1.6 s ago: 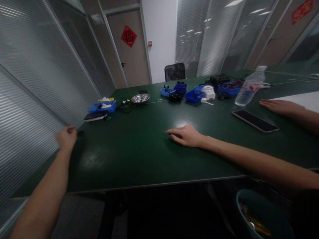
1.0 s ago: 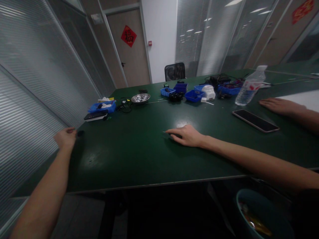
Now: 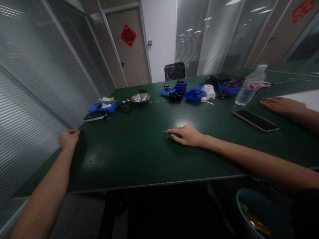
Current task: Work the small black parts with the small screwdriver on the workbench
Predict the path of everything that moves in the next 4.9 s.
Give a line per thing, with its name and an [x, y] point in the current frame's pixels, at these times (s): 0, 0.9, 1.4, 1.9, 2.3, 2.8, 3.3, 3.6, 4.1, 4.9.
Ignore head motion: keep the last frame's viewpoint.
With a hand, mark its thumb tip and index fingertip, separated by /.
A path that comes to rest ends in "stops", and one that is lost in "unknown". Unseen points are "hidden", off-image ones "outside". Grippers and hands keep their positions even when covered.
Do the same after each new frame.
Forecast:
small black plastic part: [81, 133] [81, 133] [81, 133] [81, 133] [81, 133] [81, 133] [81, 133] [81, 133] [81, 133] [100, 128]
right hand: [172, 137]/[166, 132] [173, 137]/[166, 132] [172, 137]/[166, 132] [172, 137]/[166, 132] [172, 137]/[166, 133] [172, 136]/[166, 130] [173, 135]/[166, 132] [173, 135]/[166, 131] [180, 129]/[171, 129] [177, 132]/[168, 131]

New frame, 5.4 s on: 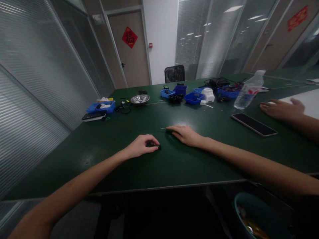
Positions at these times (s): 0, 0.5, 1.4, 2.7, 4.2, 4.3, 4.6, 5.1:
small black screwdriver: [170, 131] [172, 135] [171, 142] [168, 144] [172, 136] stops
small black plastic part: [153, 145] [153, 146] [153, 146] [153, 145] [148, 140] [148, 139] [148, 140] [151, 142]
left hand: [158, 149]/[159, 146] [157, 150]/[157, 147] [157, 150]/[157, 147] [158, 149]/[158, 147] [145, 146]/[151, 138] [147, 148]/[153, 135] [148, 150]/[154, 135] [152, 157]/[157, 134]
right hand: [173, 135]/[166, 130] [173, 138]/[166, 133] [171, 147]/[166, 142] [169, 148]/[163, 143] [170, 140]/[166, 135] stops

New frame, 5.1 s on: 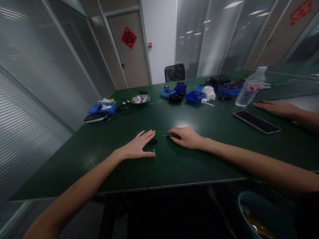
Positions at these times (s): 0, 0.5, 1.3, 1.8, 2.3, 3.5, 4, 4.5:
small black plastic part: [152, 141] [152, 144] [96, 132] [83, 134] stops
left hand: [154, 156]/[158, 133] [156, 152]/[160, 143] [102, 133]/[100, 130] [87, 134]/[84, 133] [85, 135]/[84, 132] [74, 129]/[74, 128] [75, 131]/[73, 130] [76, 131]/[75, 131]

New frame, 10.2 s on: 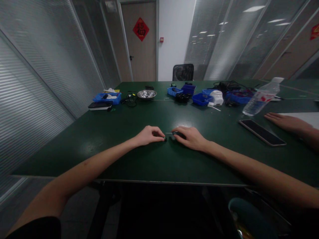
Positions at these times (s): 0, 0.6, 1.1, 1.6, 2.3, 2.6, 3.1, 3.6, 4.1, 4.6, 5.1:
small black screwdriver: [177, 133] [178, 138] [178, 139] [176, 140] [172, 140] [172, 137] [174, 139] [172, 137] [174, 134] [174, 140] [175, 131]
right hand: [176, 137]/[172, 133] [176, 141]/[171, 137] [176, 141]/[172, 138] [175, 144]/[170, 139] [168, 143]/[164, 140] [169, 140]/[165, 136] [171, 142]/[167, 139] [169, 141]/[166, 137] [170, 136]/[168, 133] [171, 142]/[167, 140] [172, 133]/[170, 130]

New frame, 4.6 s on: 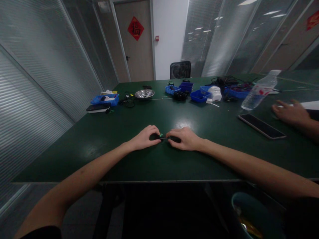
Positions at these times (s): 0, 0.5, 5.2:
small black screwdriver: [173, 139] [174, 130] hidden
small black plastic part: [156, 137] [156, 137] [82, 125]
left hand: [161, 142]/[160, 138] [159, 141]/[159, 138] [86, 124]/[81, 125]
right hand: [170, 141]/[166, 139] [171, 132]/[169, 129] unknown

